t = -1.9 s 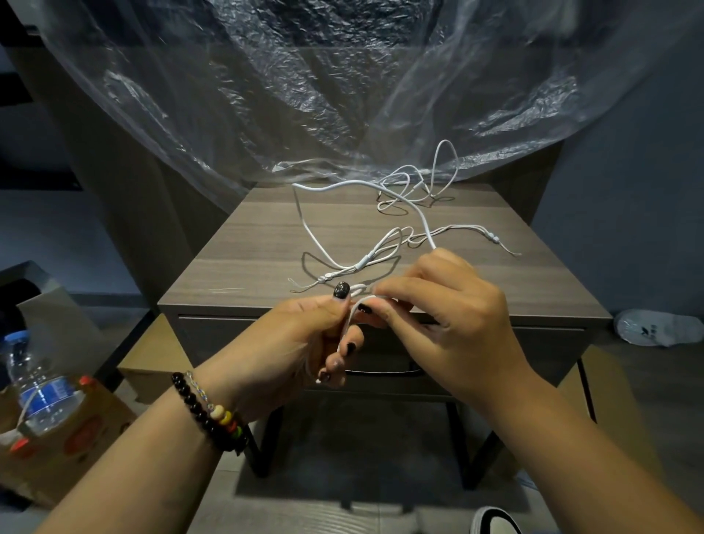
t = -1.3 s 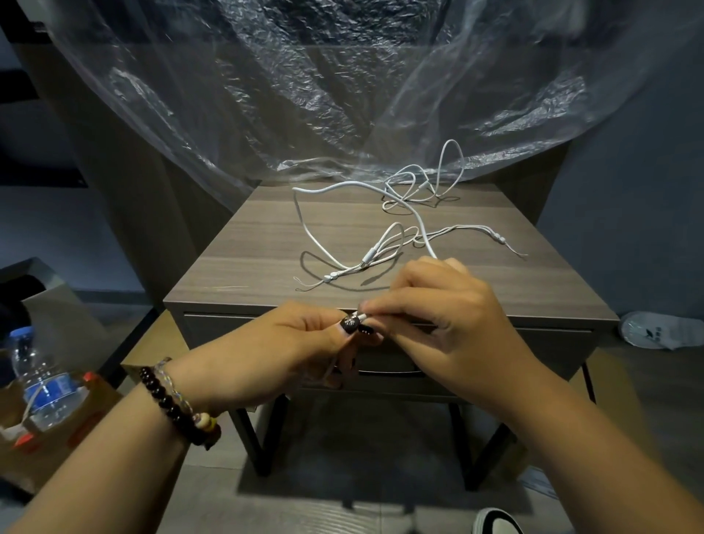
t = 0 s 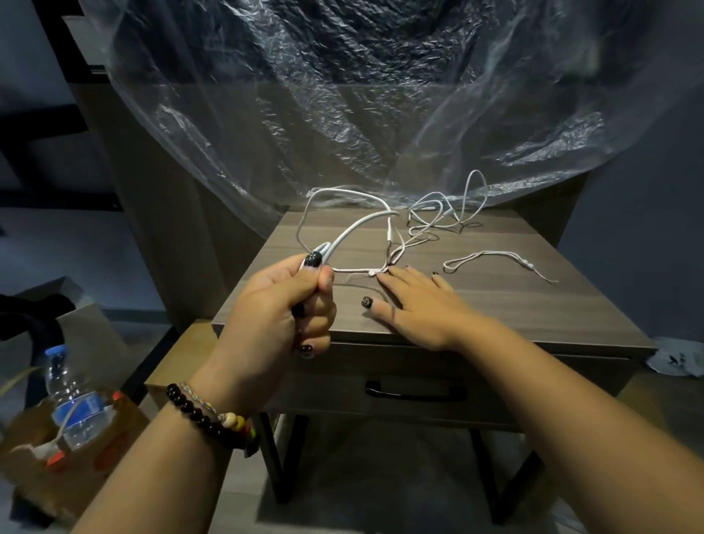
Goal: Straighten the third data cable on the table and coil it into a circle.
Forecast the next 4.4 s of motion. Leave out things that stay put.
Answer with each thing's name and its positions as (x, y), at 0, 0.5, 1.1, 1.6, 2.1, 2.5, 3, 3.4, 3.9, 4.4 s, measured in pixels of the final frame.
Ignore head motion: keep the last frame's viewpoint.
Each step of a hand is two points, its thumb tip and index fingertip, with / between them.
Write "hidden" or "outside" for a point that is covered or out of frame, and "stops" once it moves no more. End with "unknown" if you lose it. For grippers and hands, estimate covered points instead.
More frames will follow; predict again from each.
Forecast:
white data cable: (347, 231) (317, 232) (341, 249) (316, 229) (311, 238) (320, 242) (300, 233) (317, 248) (253, 196) (330, 282)
thin white lanyard strap: (396, 253) (378, 237) (413, 243) (367, 274) (389, 267) (422, 257) (426, 236) (470, 260) stops
left hand: (323, 275)/(325, 291) (310, 270)/(309, 291) (322, 281)/(327, 301) (303, 265)/(305, 288) (294, 275)/(301, 298) (303, 279)/(310, 300) (295, 268)/(295, 289) (297, 283)/(299, 305) (212, 238)/(219, 258) (343, 295)/(337, 301)
right hand: (366, 300)/(377, 268) (384, 249)/(373, 241) (449, 227)/(441, 225) (391, 256)/(397, 195) (423, 261)/(414, 256) (457, 252)/(451, 238) (440, 251)/(431, 254) (414, 230)/(402, 170) (316, 254)/(297, 269) (351, 392)/(338, 368)

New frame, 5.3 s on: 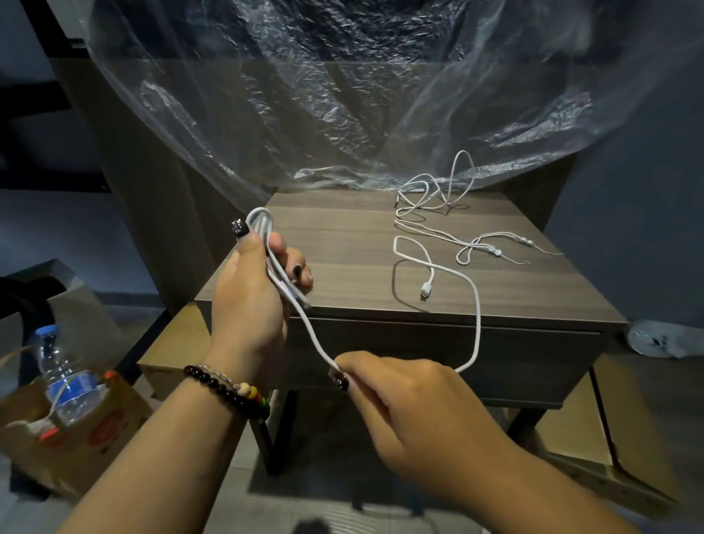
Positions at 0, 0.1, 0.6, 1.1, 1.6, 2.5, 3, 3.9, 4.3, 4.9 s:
white data cable: (303, 314) (294, 312) (324, 345) (382, 402) (404, 381) (412, 326) (388, 291) (358, 314) (362, 302) (304, 300)
left hand: (251, 225)/(288, 246) (244, 226)/(281, 244) (268, 230)/(290, 254) (381, 305)/(381, 332) (417, 335)/(423, 363) (427, 338)/(426, 352) (393, 302)/(394, 337) (372, 273)/(374, 319) (385, 309)/(375, 324) (283, 249)/(314, 256)
right hand: (343, 386)/(328, 375) (336, 394)/(319, 381) (426, 357)/(431, 368) (449, 316)/(441, 312) (449, 302)/(442, 297) (452, 287)/(450, 282) (451, 285)/(443, 283) (409, 334)/(385, 324) (391, 355)/(379, 349) (378, 359)/(378, 365)

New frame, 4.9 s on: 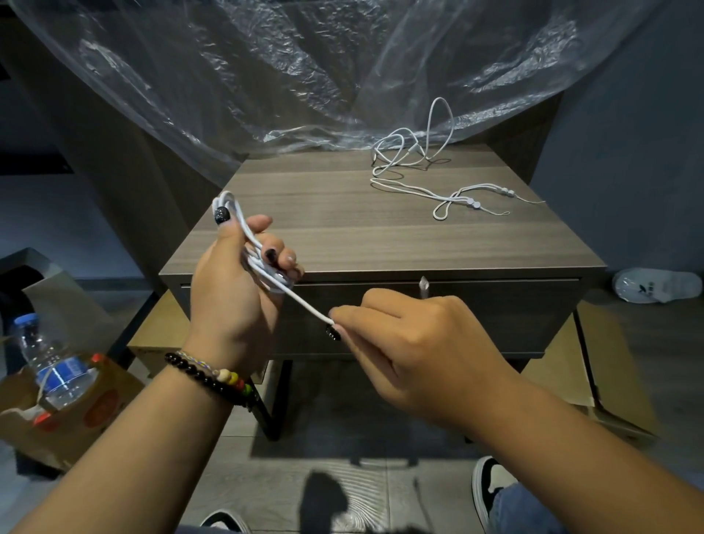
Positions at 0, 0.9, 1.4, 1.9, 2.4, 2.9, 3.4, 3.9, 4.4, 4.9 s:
white data cable: (262, 264) (289, 290) (330, 310) (341, 304) (351, 278) (346, 278) (315, 250) (307, 242) (299, 273) (313, 297)
left hand: (237, 212)/(272, 217) (291, 234)/(314, 245) (346, 262)/(359, 290) (356, 268)/(365, 296) (372, 282)/(371, 305) (372, 286)/(361, 310) (329, 253)/(330, 276) (315, 233)/(319, 263) (314, 228)/(324, 264) (340, 262)/(340, 277)
right hand: (341, 319)/(345, 326) (371, 294)/(364, 297) (391, 271)/(381, 268) (389, 269)/(378, 267) (389, 271)/(382, 271) (383, 273)/(380, 274) (405, 250)/(393, 246) (383, 283)/(358, 243) (401, 267)/(378, 244) (361, 312)/(342, 291)

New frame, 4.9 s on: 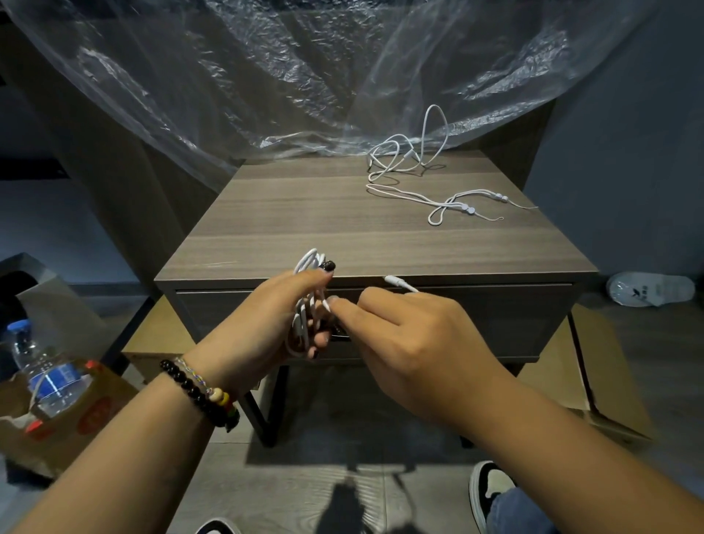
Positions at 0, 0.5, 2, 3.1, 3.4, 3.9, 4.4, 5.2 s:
white data cable: (308, 303) (291, 278) (325, 317) (344, 329) (350, 323) (365, 308) (396, 281) (393, 266)
left hand: (335, 269)/(335, 283) (284, 233)/(305, 245) (341, 273)/(359, 307) (375, 286)/(377, 343) (377, 272)/(396, 336) (384, 260)/(419, 308) (397, 261)/(411, 307) (392, 252)/(411, 293)
right hand: (356, 318)/(338, 297) (338, 339)/(322, 324) (370, 311)/(363, 291) (375, 323)/(369, 286) (378, 313)/(373, 273) (401, 299)/(385, 263) (416, 277)/(401, 253) (453, 208)/(459, 188)

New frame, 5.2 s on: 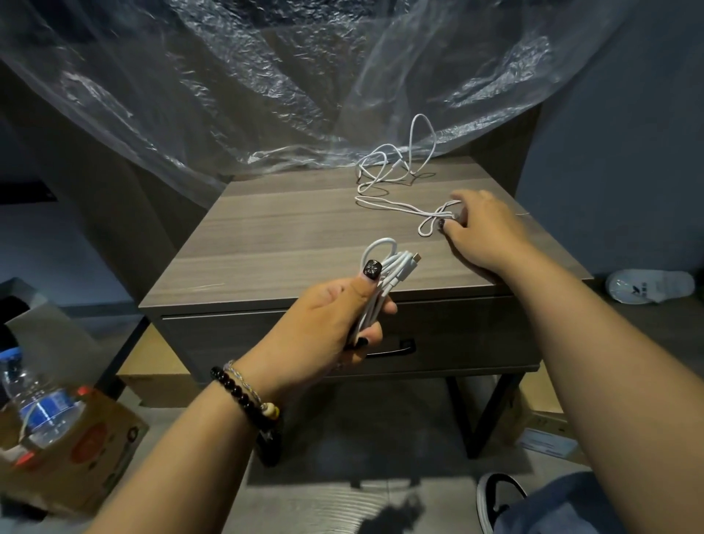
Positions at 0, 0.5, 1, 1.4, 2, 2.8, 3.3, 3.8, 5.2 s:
white data cable: (380, 286) (327, 259) (329, 266) (369, 280) (384, 319) (384, 308) (396, 339) (371, 317) (342, 283)
thin white lanyard strap: (409, 209) (416, 199) (401, 229) (438, 279) (354, 289) (364, 242) (397, 257) (350, 303) (359, 292)
left hand: (377, 272)/(399, 312) (311, 229)/(352, 272) (359, 277)/(359, 289) (367, 264)/(383, 319) (398, 294)/(406, 336) (386, 313)/(402, 338) (401, 348)/(403, 371) (385, 319)/(398, 333) (337, 259)/(358, 295)
right hand: (443, 218)/(448, 197) (454, 195)/(449, 204) (427, 262)/(413, 220) (424, 262)/(396, 265) (379, 274)/(377, 285) (415, 255)/(394, 227) (424, 272)/(413, 248) (391, 308)/(386, 301) (410, 311)/(396, 285)

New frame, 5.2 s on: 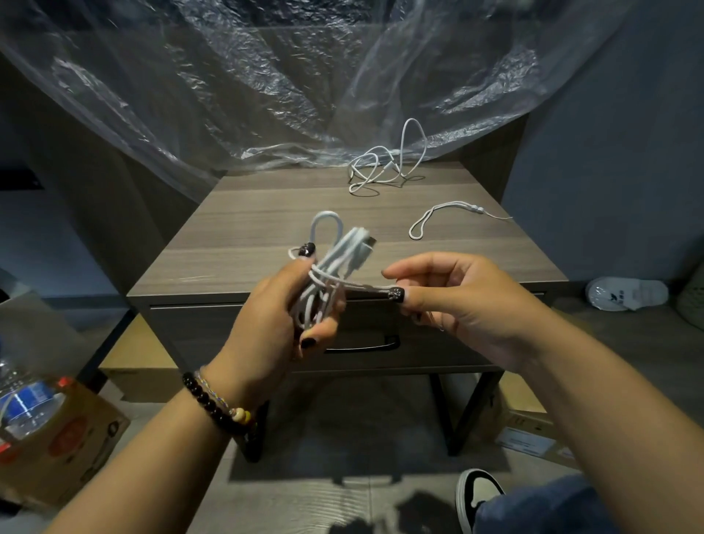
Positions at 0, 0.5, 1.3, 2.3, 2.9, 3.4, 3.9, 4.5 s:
white data cable: (330, 275) (412, 358) (403, 371) (395, 376) (353, 335) (356, 324) (361, 319) (371, 323)
thin white lanyard strap: (347, 284) (373, 319) (370, 330) (380, 333) (361, 305) (358, 300) (357, 292) (360, 293)
left hand: (326, 251)/(345, 286) (395, 342)/(375, 379) (392, 363)/(354, 373) (391, 367)/(354, 370) (367, 324)/(347, 338) (371, 313)/(341, 327) (359, 323)/(329, 342) (371, 327)/(339, 345)
right hand: (394, 305)/(381, 279) (385, 312)/(374, 305) (377, 318)/(367, 311) (377, 318)/(359, 283) (365, 294)/(376, 297) (362, 285)/(351, 301) (356, 284)/(352, 301) (370, 288)/(363, 317)

